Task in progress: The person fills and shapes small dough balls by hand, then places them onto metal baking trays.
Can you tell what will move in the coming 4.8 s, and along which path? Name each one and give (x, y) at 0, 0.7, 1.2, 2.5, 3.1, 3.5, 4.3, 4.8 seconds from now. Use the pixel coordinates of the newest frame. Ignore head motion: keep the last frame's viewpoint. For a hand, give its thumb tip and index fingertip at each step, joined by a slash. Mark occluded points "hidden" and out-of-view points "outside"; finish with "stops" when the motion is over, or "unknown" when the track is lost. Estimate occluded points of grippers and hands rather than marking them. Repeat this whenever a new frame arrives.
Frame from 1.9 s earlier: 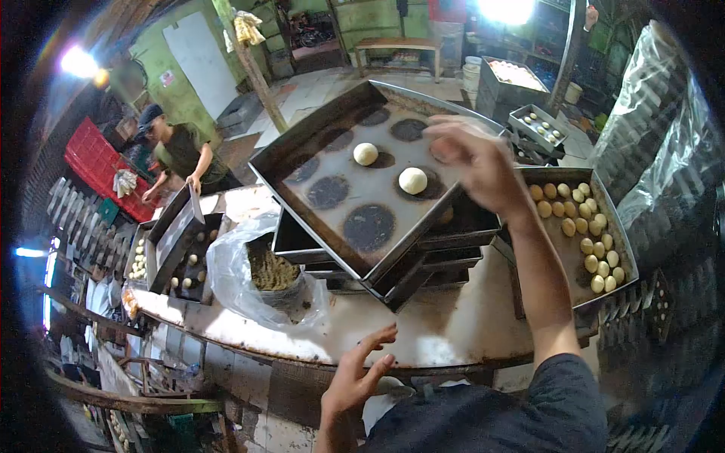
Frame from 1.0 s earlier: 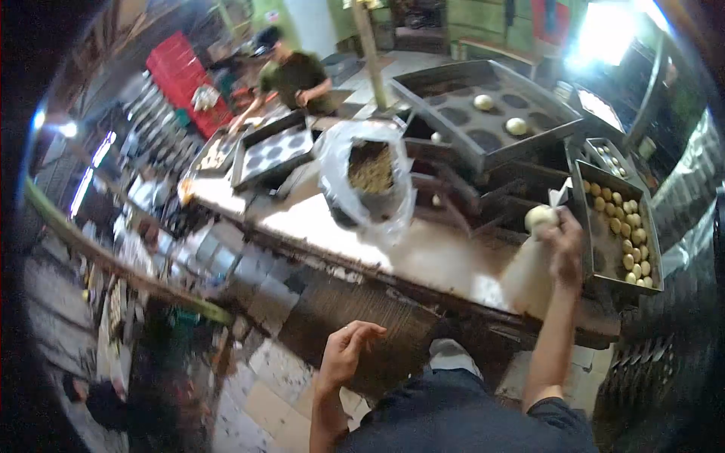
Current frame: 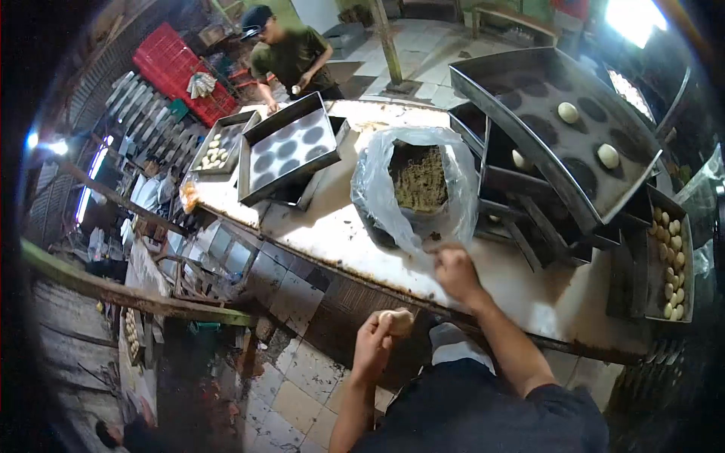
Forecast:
pale dough ball: (397, 322) (359, 300) (333, 346) (394, 372) (510, 422) (597, 383) (445, 427) (580, 298)
left hand: (389, 315)/(399, 312) (352, 290)/(362, 289) (322, 342)/(334, 339) (375, 381)/(399, 370) (513, 449)/(518, 427) (615, 402)/(613, 383) (437, 452)/(449, 440) (456, 429)/(456, 419)
right hand: (436, 257)/(435, 258) (423, 201)/(422, 195) (420, 219)/(425, 211) (408, 423)/(390, 401) (521, 447)/(516, 437) (609, 394)/(613, 385) (446, 450)/(439, 445) (460, 422)/(454, 403)

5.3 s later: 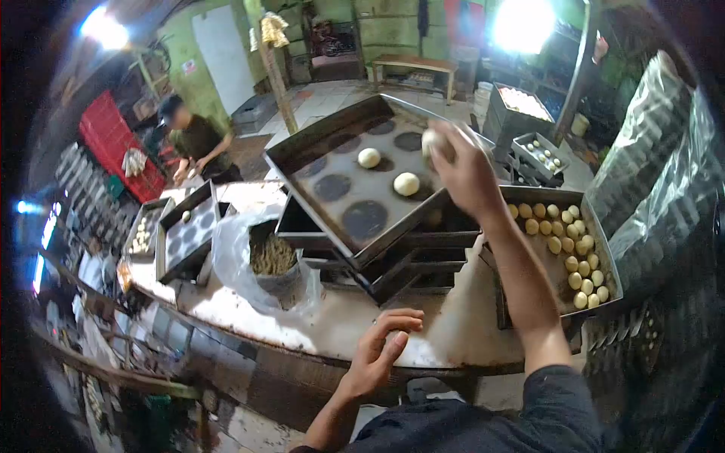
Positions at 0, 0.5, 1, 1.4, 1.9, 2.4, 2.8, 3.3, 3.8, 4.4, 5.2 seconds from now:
pale dough ball: (434, 143) (443, 156) stops
pale dough ball: hidden (528, 208) (469, 281) (266, 399) (231, 341) (250, 328) (239, 352) (275, 420) (401, 360) (333, 341) (268, 297)
left hand: (407, 337)/(419, 325) (409, 318)/(412, 332) (342, 402)/(348, 391) (249, 399)/(262, 388) (223, 332)/(233, 339) (240, 320)/(252, 323) (226, 357)/(238, 351) (258, 440)/(257, 420) (409, 379)/(408, 353) (318, 338)/(333, 333) (224, 314)/(226, 263)
right hand: (429, 143)/(431, 125) (525, 207)/(529, 206) (469, 292)/(474, 286) (260, 439)/(254, 428) (267, 276)/(268, 273) (264, 270)/(269, 269) (235, 369)/(229, 360) (272, 440)/(264, 423) (414, 374)/(417, 362) (336, 355)/(326, 343) (245, 305)/(265, 278)

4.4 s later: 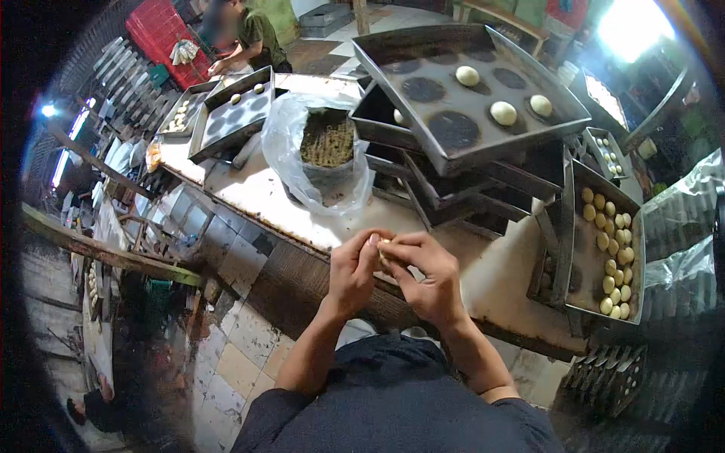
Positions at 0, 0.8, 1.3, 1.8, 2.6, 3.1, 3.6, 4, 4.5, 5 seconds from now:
pale dough ball: (384, 248) (342, 171) (451, 122) stops
pale dough ball: (589, 212) (589, 212) (589, 212) (586, 220) (278, 269) (271, 199) (300, 180) (286, 265) (344, 334) (507, 322)
left hand: (374, 238)/(389, 238) (290, 170)/(310, 109) (469, 129)/(465, 108) (402, 134)/(406, 100) (281, 269)/(290, 270) (270, 185)/(278, 200) (287, 172)/(305, 178) (269, 256)/(289, 255) (332, 334)/(351, 327) (532, 311)/(522, 307)
right hand: (391, 264)/(385, 246) (313, 170)/(342, 150) (591, 154)/(591, 157) (585, 219)/(590, 220) (271, 261)/(278, 255) (332, 138)/(335, 135) (301, 170)/(303, 164) (274, 293)/(280, 255) (337, 367)/(336, 336) (527, 355)/(535, 345)

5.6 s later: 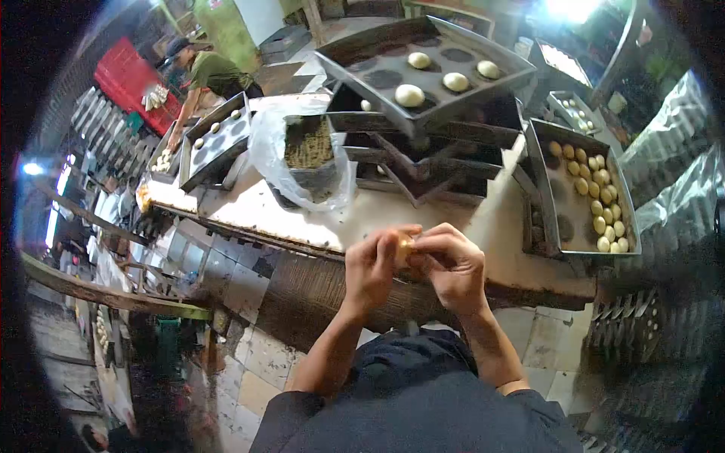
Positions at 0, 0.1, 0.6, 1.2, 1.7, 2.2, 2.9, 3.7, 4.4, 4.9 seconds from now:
pale dough ball: (403, 248) (385, 247) (411, 264) (399, 139) (388, 56) (380, 72) stops
pale dough ball: (581, 186) (581, 186) (581, 186) (581, 186) (581, 186) (581, 186) (582, 195) (292, 254) (272, 187) (282, 178)
left hand: (395, 233)/(409, 226) (363, 248)/(375, 227) (390, 248)/(401, 253) (502, 195)/(511, 174) (348, 155)/(357, 127) (467, 214)/(478, 218) (582, 195)/(581, 188) (295, 252)/(303, 251) (272, 180)/(278, 188) (273, 178)/(289, 179)
right hand: (411, 258)/(411, 244) (379, 250)/(381, 237) (402, 260)/(401, 250) (500, 194)/(475, 183) (371, 53)/(366, 34) (585, 172)/(583, 166) (572, 238)/(573, 242) (295, 246)/(291, 233) (306, 156)/(308, 156) (281, 174)/(282, 169)

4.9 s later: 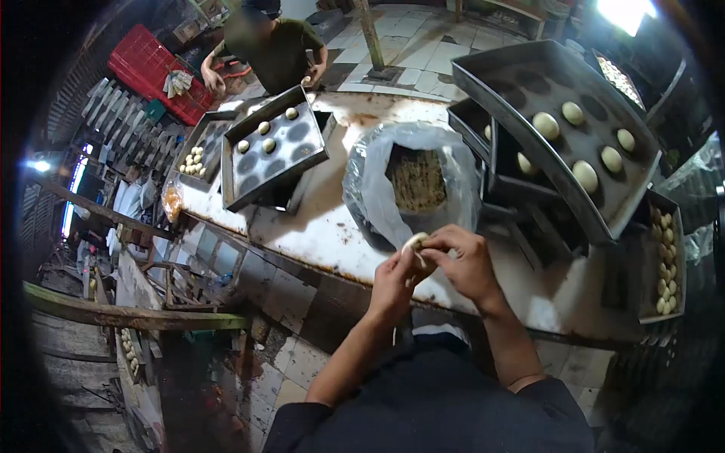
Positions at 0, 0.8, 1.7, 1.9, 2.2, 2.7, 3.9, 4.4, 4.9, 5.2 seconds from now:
pale dough ball: (417, 246) (536, 375) (574, 331) (533, 329) (553, 334) (627, 280) (592, 101) stops
pale dough ball: hidden hidden (662, 273) (662, 273) (662, 273) (662, 273) (662, 273) (664, 269) (596, 327) (459, 390)
left hand: (407, 248)/(423, 246) (541, 391)/(544, 367) (596, 348)/(599, 328) (545, 338)/(544, 333) (572, 328)/(570, 327) (647, 278)/(658, 262) (618, 322)/(618, 323) (662, 275)/(671, 271) (609, 332)/(605, 322) (467, 395)/(464, 380)
right hand: (430, 252)/(429, 242) (550, 408)/(557, 398) (595, 343)/(595, 333) (554, 357)/(556, 346) (575, 343)/(577, 334) (644, 283)/(632, 272) (658, 291)/(657, 295) (651, 305)/(650, 313) (656, 308)/(650, 319) (553, 361)/(550, 360)

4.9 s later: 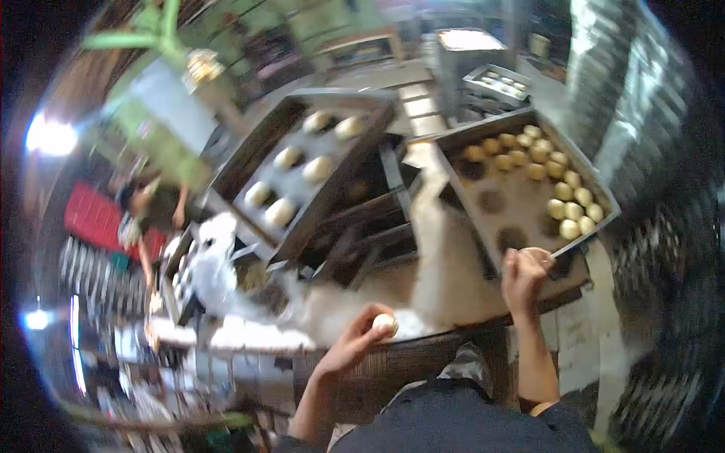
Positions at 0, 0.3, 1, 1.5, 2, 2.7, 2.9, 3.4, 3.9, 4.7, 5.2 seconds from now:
pale dough ball: (384, 325) (305, 409) (231, 374) (231, 353) (246, 355) (390, 349) (416, 324) (356, 363) (295, 415) (248, 303) (229, 204)
left hand: (387, 327)/(391, 317) (299, 411)/(300, 400) (220, 370)/(227, 369) (222, 350)/(230, 350) (240, 359)/(250, 352) (388, 361)/(381, 341) (404, 322)/(407, 311) (350, 368)/(351, 351) (282, 420)/(287, 409) (380, 300)/(378, 299) (248, 323)/(250, 324)
right hand: (512, 251)/(516, 269) (330, 372)/(333, 371) (242, 277)/(241, 274) (249, 295)/(254, 291) (244, 366)/(240, 359) (391, 361)/(383, 337) (428, 334)/(422, 319) (372, 371)/(367, 361) (297, 428)/(290, 421) (381, 300)/(370, 298) (219, 215)/(214, 188)

